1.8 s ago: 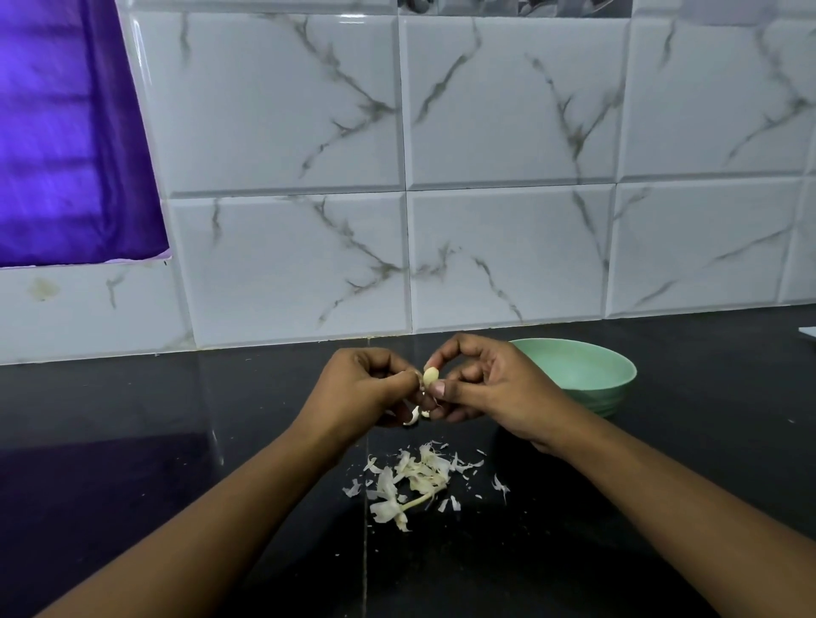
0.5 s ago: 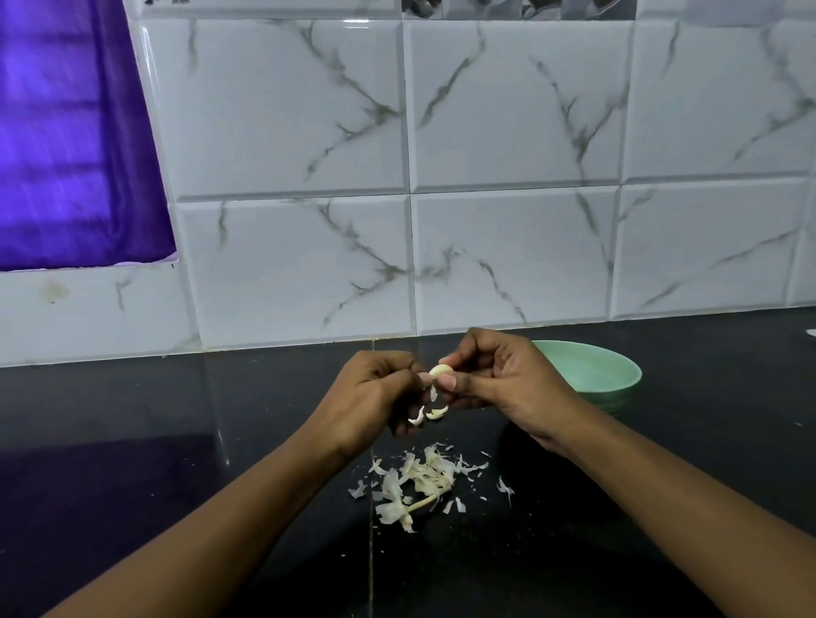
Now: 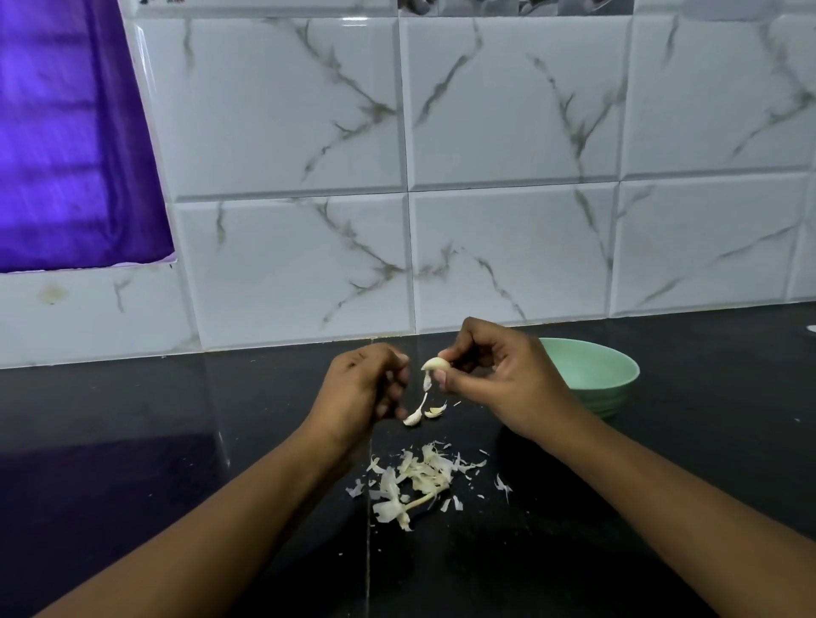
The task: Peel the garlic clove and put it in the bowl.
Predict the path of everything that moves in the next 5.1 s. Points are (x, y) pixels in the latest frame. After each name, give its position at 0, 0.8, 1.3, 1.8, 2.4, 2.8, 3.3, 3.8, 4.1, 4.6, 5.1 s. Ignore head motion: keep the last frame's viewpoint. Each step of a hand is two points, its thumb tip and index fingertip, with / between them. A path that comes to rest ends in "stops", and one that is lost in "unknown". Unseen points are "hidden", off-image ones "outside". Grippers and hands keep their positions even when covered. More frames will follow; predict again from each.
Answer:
plump garlic clove: (436, 364) (433, 387) (431, 388) (426, 381) (424, 373) (431, 365) (432, 361) (433, 366) stops
left hand: (403, 357)/(406, 380) (425, 441)/(379, 425) (432, 393)/(424, 405) (428, 371)/(420, 406) (418, 362)/(403, 395) (424, 349)/(421, 390) (421, 352)/(430, 383) (427, 372)/(429, 362) (427, 372)/(429, 366) (423, 372)/(423, 374) (425, 370)/(423, 379)
right hand: (432, 374)/(450, 370) (431, 394)/(439, 384) (427, 402)/(436, 386) (424, 388)/(436, 382) (425, 380)/(432, 375) (432, 385)/(435, 352) (437, 375)/(436, 363) (434, 377)/(432, 362) (429, 379)/(421, 355) stops

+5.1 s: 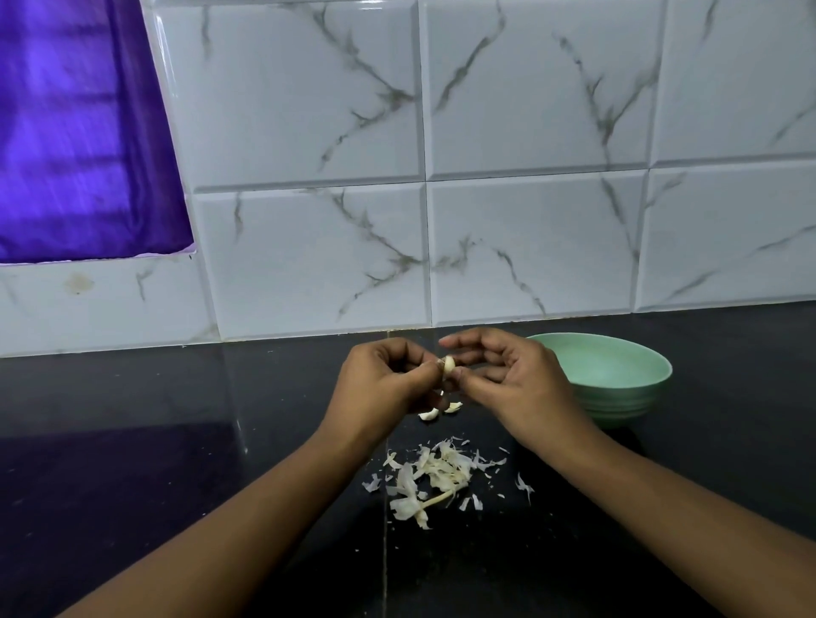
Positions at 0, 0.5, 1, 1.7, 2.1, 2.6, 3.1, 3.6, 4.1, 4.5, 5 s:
plump garlic clove: (449, 366) (450, 366) (450, 367) (453, 377) (454, 376) (448, 374) (452, 374) (446, 373) (446, 383) (445, 377) (443, 374)
left hand: (445, 365)/(443, 374) (449, 361)/(447, 373) (446, 363)/(448, 371) (454, 382)/(445, 385) (423, 397)/(437, 387) (454, 412)/(427, 399) (441, 367)/(435, 394) (434, 366)/(429, 390) (443, 399)/(441, 385) (434, 384)/(434, 390) (440, 387)/(438, 399)
right hand: (449, 374)/(442, 344) (444, 379)/(441, 355) (447, 371)/(444, 358) (449, 381)/(440, 367) (455, 372)/(450, 368) (454, 370)/(451, 368) (444, 384)/(454, 376) (444, 382)/(454, 375) (451, 390)/(450, 378) (448, 387)/(449, 376) (451, 387)/(452, 369)

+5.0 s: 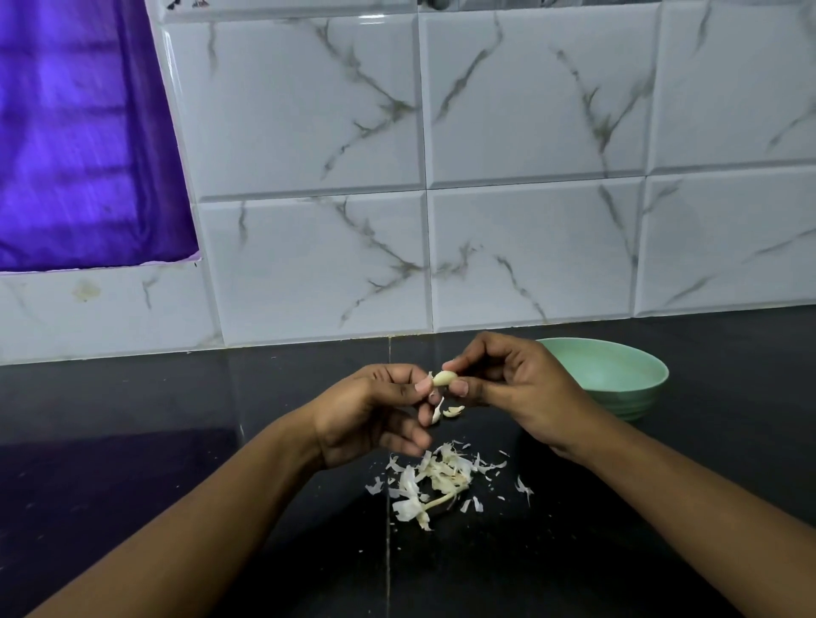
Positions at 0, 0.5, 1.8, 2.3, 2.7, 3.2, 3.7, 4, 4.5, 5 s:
plump garlic clove: (444, 378) (446, 385) (489, 421) (469, 401) (454, 390) (454, 388) (448, 394) (447, 375) (564, 328) (588, 411)
left hand: (441, 392)/(439, 403) (444, 397)/(437, 402) (463, 443)/(458, 416) (438, 442)/(446, 424) (464, 409)/(453, 415) (454, 394)/(461, 399) (446, 408)/(436, 396) (450, 378)/(447, 408) (547, 363)/(529, 372) (524, 379)/(529, 362)
right hand: (451, 392)/(453, 374) (456, 393)/(450, 373) (469, 413)/(454, 390) (465, 405)/(461, 371) (453, 398)/(455, 374) (455, 385)/(457, 372) (446, 385)/(445, 372) (450, 375)/(455, 368) (572, 342)/(561, 324) (582, 320)/(565, 317)

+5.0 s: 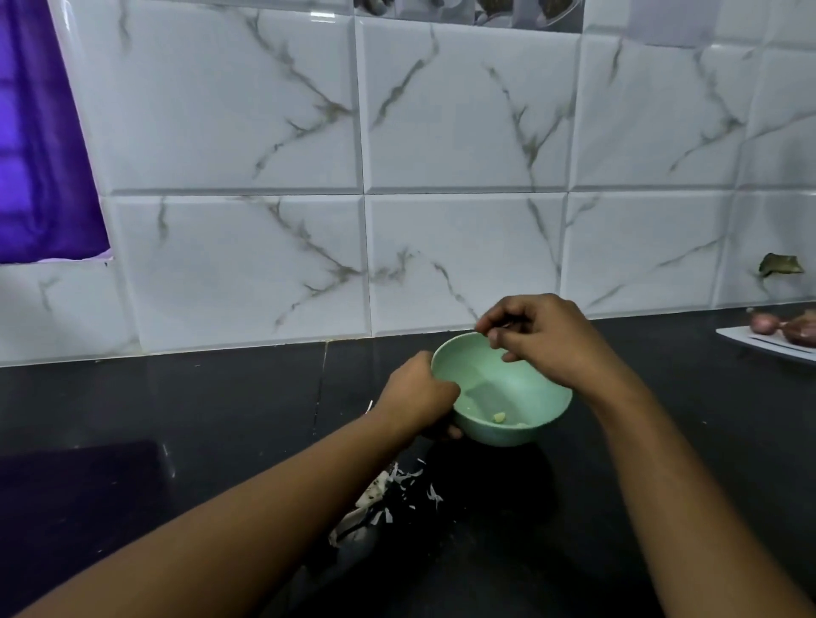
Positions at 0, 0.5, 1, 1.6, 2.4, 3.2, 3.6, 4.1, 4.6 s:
small slender garlic clove: (376, 421) (376, 421) (378, 422) (369, 411) (366, 408) (362, 437) (412, 454) hidden hidden
left hand: (443, 388)/(450, 371) (355, 343)/(357, 347) (357, 427)/(353, 403) (375, 417)/(384, 400) (365, 414)/(368, 407) (346, 391)/(349, 399) (335, 393)/(339, 388) (359, 419)/(367, 418) (358, 426)/(364, 425)
right hand: (493, 333)/(477, 330) (421, 386)/(393, 390) (390, 421)/(377, 416) (372, 408)/(374, 409) (370, 414)/(374, 392) (373, 414)/(354, 388) (409, 415)/(393, 419) (404, 441)/(392, 435) (405, 428)/(394, 436)

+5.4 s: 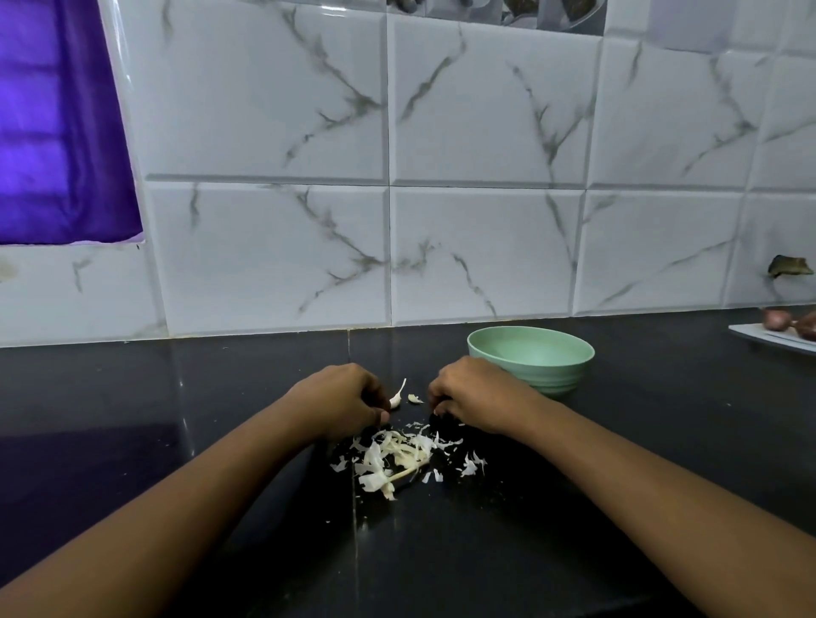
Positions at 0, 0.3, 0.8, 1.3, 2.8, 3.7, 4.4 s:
small slender garlic clove: hidden hidden (424, 390) (418, 358) (418, 360) (422, 353) (397, 342)
left hand: (388, 413)/(392, 408) (386, 417)/(390, 409) (397, 401)/(399, 378) (417, 367)/(425, 355) (422, 370)/(421, 360) (421, 362)/(428, 357) (402, 351)/(408, 346)
right hand: (433, 402)/(428, 398) (431, 394)/(423, 393) (429, 387)/(420, 391) (419, 362)/(423, 357) (418, 362)/(422, 366) (422, 353)/(424, 361) (412, 383)/(413, 394)

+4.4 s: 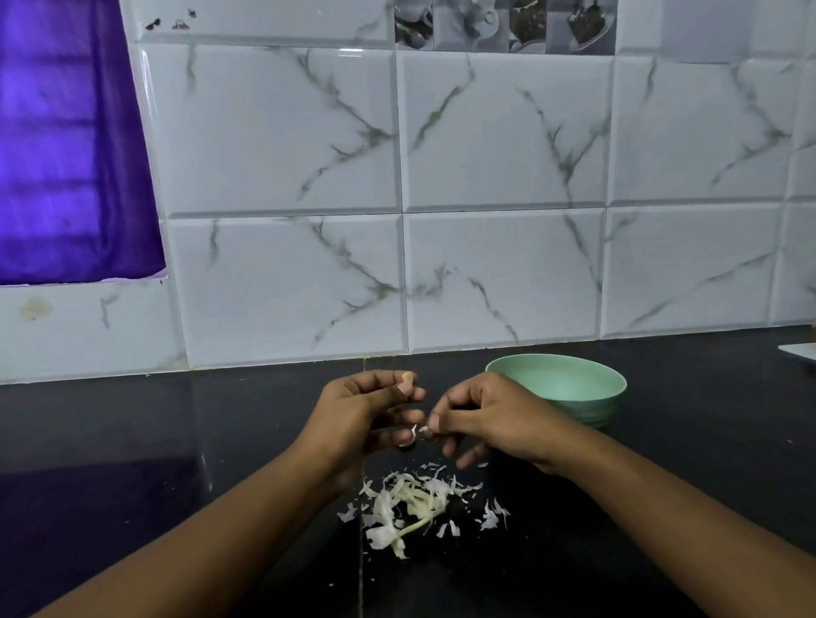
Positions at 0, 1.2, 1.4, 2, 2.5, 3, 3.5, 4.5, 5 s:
small slender garlic clove: (408, 378) (429, 401) (427, 396) (432, 399) (416, 390) (427, 397) (433, 401) (425, 399) (426, 395)
left hand: (413, 388)/(419, 382) (433, 416)/(441, 405) (428, 406)/(434, 402) (430, 403)/(441, 399) (420, 396)/(417, 388) (430, 402)/(428, 397) (434, 407)/(437, 403) (424, 406)/(421, 397) (424, 399)/(422, 396)
right hand: (425, 423)/(426, 436) (434, 398)/(432, 395) (432, 396)/(433, 400) (430, 396)/(442, 401) (444, 408)/(443, 403) (434, 395)/(432, 399) (432, 410)/(438, 414) (428, 402)/(430, 401) (430, 400)/(428, 402)

